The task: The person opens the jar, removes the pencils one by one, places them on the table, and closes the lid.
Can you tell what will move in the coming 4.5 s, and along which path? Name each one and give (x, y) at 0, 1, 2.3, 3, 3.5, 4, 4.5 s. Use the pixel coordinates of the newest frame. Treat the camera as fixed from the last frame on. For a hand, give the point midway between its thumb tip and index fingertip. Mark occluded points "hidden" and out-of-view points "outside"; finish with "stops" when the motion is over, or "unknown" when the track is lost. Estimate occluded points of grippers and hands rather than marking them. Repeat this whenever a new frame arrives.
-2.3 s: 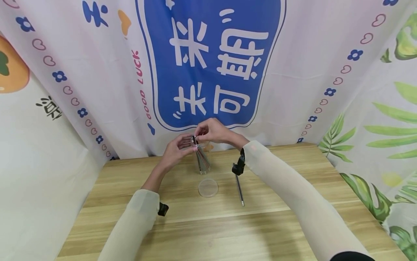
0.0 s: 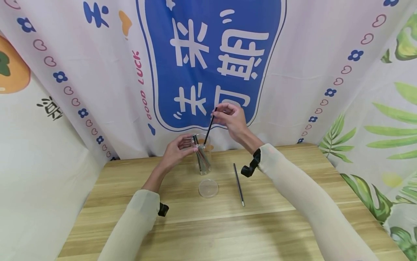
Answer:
dark blue pencil: (209, 128) (227, 129) (243, 172) (245, 181) stops
right hand: (209, 111) (228, 104) (234, 148) (236, 158) (236, 159) (235, 161) (233, 163)

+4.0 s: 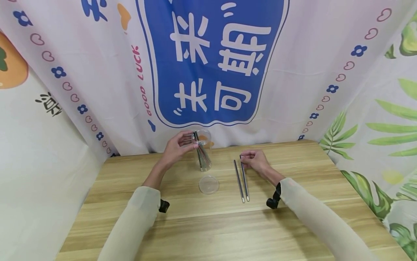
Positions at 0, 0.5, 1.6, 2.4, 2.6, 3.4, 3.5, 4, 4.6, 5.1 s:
right hand: (235, 157) (233, 160) (232, 161) (232, 162) (232, 162) (224, 149) (222, 147) (211, 139) (200, 135) (195, 138)

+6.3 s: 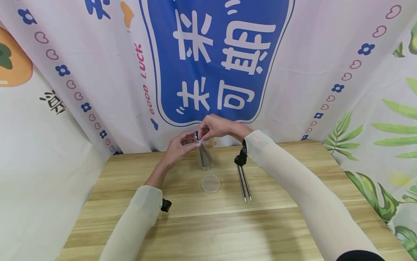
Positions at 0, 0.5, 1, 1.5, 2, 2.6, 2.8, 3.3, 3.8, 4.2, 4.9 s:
teal pencil: hidden hidden hidden (204, 150) (205, 148) (208, 142) (207, 140) (210, 130) (212, 123) (221, 113) (239, 121)
right hand: (195, 141) (194, 141) (194, 140) (194, 136) (196, 130) (200, 125) (201, 123) (208, 114) (218, 102) (231, 94) (244, 99)

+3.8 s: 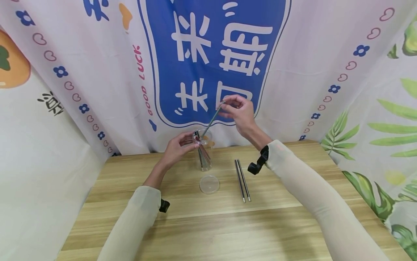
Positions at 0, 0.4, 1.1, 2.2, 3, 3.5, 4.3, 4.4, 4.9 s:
teal pencil: (210, 123) (219, 114) (237, 122) (251, 161) (250, 176) (249, 178) stops
right hand: (216, 103) (229, 95) (242, 100) (242, 136) (241, 153) (240, 155) (237, 158) stops

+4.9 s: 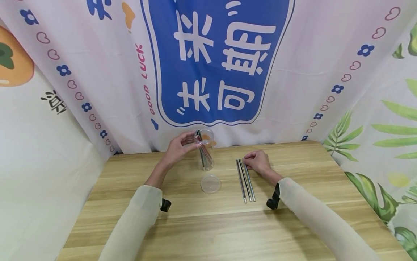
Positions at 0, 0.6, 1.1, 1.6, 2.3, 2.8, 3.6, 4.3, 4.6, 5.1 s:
right hand: (238, 160) (237, 161) (237, 161) (237, 161) (227, 147) (216, 138) (198, 134) (193, 137) stops

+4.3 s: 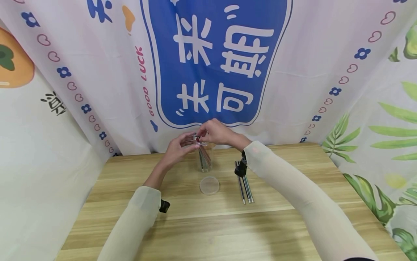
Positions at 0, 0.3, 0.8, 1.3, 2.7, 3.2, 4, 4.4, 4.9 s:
red pencil: hidden (204, 153) (204, 153) (204, 153) (204, 151) (204, 145) (208, 135) (210, 128) (214, 122)
right hand: (192, 139) (192, 140) (191, 139) (191, 139) (191, 133) (195, 126) (202, 118) (206, 112) (215, 103)

